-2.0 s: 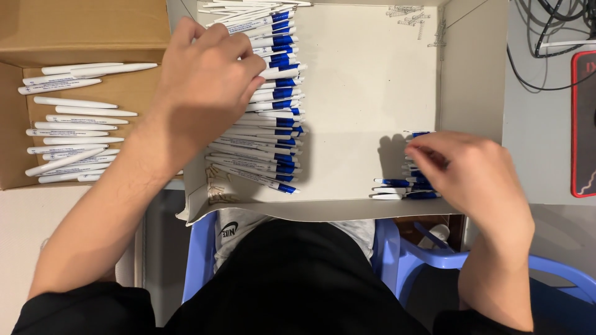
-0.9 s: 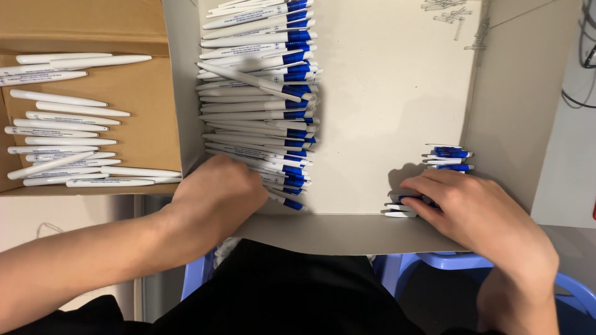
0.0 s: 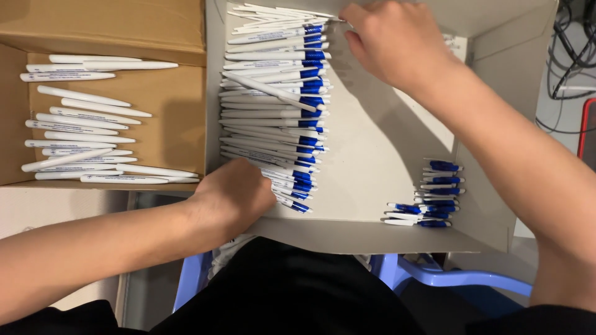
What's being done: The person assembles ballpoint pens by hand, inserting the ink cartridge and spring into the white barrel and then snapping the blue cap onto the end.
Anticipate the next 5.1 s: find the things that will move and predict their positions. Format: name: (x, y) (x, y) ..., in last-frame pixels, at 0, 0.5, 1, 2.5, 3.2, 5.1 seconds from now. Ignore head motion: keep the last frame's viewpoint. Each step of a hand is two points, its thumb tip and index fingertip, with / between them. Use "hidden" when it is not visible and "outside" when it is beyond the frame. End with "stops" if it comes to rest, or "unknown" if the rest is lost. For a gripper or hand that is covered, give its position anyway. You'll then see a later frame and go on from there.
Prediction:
thin white ink cartridge: (307, 14) (338, 23) (533, 136) (476, 215) (498, 195) (506, 51)
white pen barrel: (106, 108) (106, 108) (106, 108) (106, 108) (117, 91) hidden
left hand: (219, 201)/(228, 221) (223, 203)/(230, 219) (298, 195)/(303, 182) (105, 98)/(93, 104) (128, 92)/(131, 94) unknown
right hand: (357, 32)/(355, 24) (382, 40)/(381, 39) (444, 167)/(442, 171) (411, 194)/(393, 194) (458, 169)/(418, 175) (443, 23)/(448, 35)

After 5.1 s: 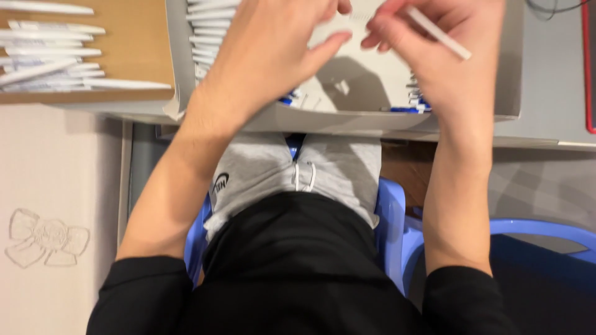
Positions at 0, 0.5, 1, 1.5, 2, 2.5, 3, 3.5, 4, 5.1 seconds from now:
thin white ink cartridge: (428, 26) (430, 27) (429, 13) (420, 15) (397, 24) (372, 33) (347, 30) (414, 28) (436, 5) hidden
small metal spring: hidden (348, 1) (353, 6) (358, 9) (354, 15) outside hidden hidden hidden hidden
white pen barrel: hidden hidden hidden hidden hidden outside outside outside (344, 20) (247, 109)
right hand: (374, 10)/(379, 19) (412, 3)/outside outside/(401, 10) (417, 11)/outside (379, 23)/(373, 24) (366, 33)/(365, 41) (364, 42)/(356, 55) (365, 15)/outside (394, 22)/(390, 16) (347, 160)/(341, 160)

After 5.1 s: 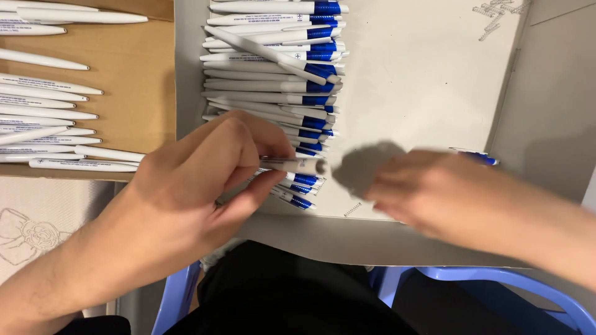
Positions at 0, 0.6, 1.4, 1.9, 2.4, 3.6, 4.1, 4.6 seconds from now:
white pen barrel: (279, 165) (295, 182) (296, 182) (296, 187) (272, 197) (254, 165) (343, 159) (339, 173)
blue pen cap with white clip: hidden hidden hidden hidden hidden (478, 133) (576, 130) (420, 140)
left hand: (278, 175)/(231, 188) (281, 185)/(240, 196) (279, 194)/(216, 187) (281, 192)/(218, 186) (252, 198)/(165, 203) (249, 181)/(151, 176) (337, 165)/(304, 152) (352, 180)/(319, 151)
right hand: (382, 209)/(373, 206) (404, 158)/(399, 157) (345, 185)/(312, 185) (346, 188)/(329, 181) (406, 154)/(387, 155) (474, 142)/(481, 128) (547, 112)/(487, 115) (324, 147)/(348, 146)

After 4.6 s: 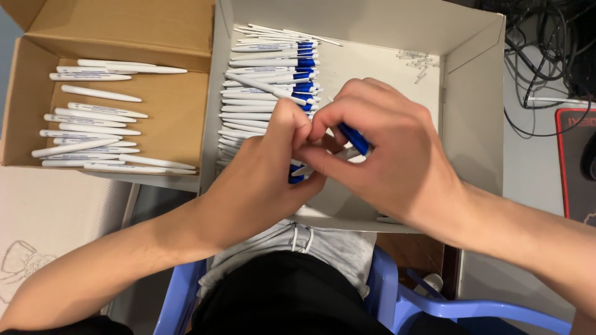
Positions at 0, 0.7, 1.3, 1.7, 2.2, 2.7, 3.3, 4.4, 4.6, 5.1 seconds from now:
white pen barrel: (312, 165) (341, 148) (345, 143) (326, 121) (330, 131) (329, 134) (333, 140) (323, 127) (324, 128) (323, 135)
blue pen cap with white clip: (352, 137) (442, 85) (407, 154) (386, 136) (370, 141) (370, 140) (372, 139) (389, 128) (383, 131) (373, 140)
left hand: (322, 174)/(298, 147) (340, 162)/(331, 106) (369, 156)/(381, 144) (351, 126)/(363, 124) (355, 137)/(367, 144) (350, 138)/(364, 150) (352, 141)/(368, 148) (337, 132)/(345, 125) (339, 133)/(346, 125) (341, 142)/(346, 132)
right hand: (301, 146)/(312, 141) (400, 88)/(399, 94) (376, 143)/(375, 160) (385, 147)/(368, 106) (366, 160)/(366, 118) (365, 158)/(368, 129) (369, 152)/(372, 130) (386, 134)/(383, 124) (383, 137)/(375, 126) (374, 146)/(362, 132)

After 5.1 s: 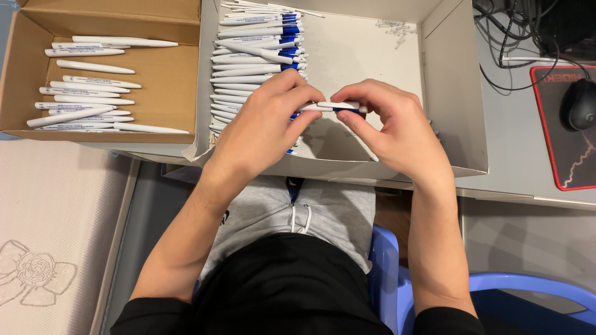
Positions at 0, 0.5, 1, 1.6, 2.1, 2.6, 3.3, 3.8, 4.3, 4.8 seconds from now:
left hand: (316, 112)/(320, 104) (327, 122)/(331, 107) (325, 110)/(325, 102) (322, 109)/(328, 96) (324, 117)/(331, 100) (324, 117)/(326, 106) (323, 112)/(328, 104) (325, 122)/(328, 109) stops
right hand: (344, 112)/(333, 102) (342, 101)/(352, 137) (345, 104)/(341, 100) (343, 110)/(340, 95) (345, 102)/(345, 118) (339, 112)/(338, 109) (342, 115)/(340, 96) (349, 105)/(344, 124) (345, 105)/(349, 128) (346, 104)/(354, 130)

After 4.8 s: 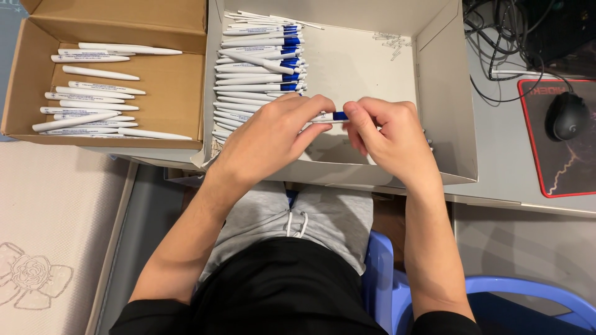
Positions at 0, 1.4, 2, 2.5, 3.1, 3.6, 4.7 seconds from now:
white pen with blue cap: (256, 61) (256, 61) (256, 61) (256, 61) (257, 48) (260, 65) (244, 89)
white pen barrel: (309, 119) (271, 90) hidden hidden hidden hidden hidden
blue pen cap with white clip: (344, 116) (300, 89) hidden hidden hidden hidden hidden
left hand: (326, 127)/(332, 111) (281, 95)/(270, 90) (265, 131)/(263, 123) (259, 155)/(259, 153) (247, 53)/(247, 61) (262, 74)/(250, 78) (270, 56)/(279, 71)
right hand: (347, 108)/(354, 133) (410, 131)/(409, 139) (355, 166)/(362, 152) (365, 153)/(367, 150) (385, 148)/(384, 149) (376, 141)/(378, 142) (375, 156)/(374, 156)

